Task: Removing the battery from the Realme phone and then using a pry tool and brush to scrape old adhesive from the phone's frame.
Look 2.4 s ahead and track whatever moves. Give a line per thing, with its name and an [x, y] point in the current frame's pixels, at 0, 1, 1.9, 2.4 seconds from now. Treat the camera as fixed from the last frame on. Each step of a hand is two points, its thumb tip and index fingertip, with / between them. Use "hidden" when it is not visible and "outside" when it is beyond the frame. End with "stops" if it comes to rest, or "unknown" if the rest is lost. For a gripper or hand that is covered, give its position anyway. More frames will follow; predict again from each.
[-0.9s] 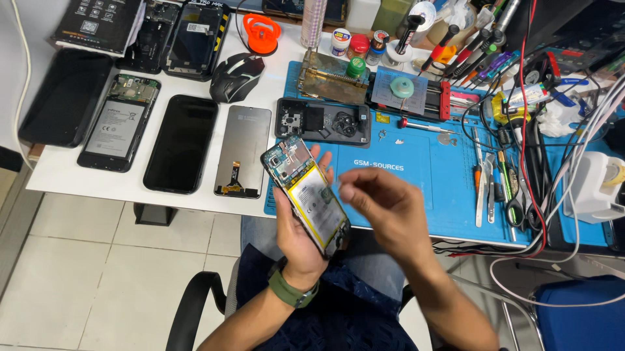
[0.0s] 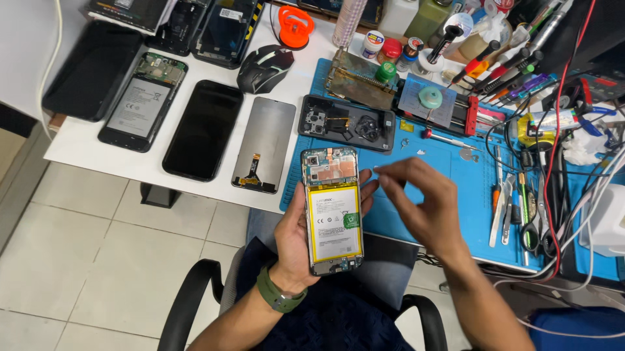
opened phone with yellow-edged battery: [332, 212] [358, 216] [358, 214] [356, 220]
left hand: [302, 189]/[354, 170] [335, 192]/[370, 190] [336, 201]/[369, 186] [333, 198]/[373, 195]
right hand: [381, 180]/[378, 170] [390, 200]/[384, 172] [376, 202]/[400, 180] [372, 205]/[387, 180]

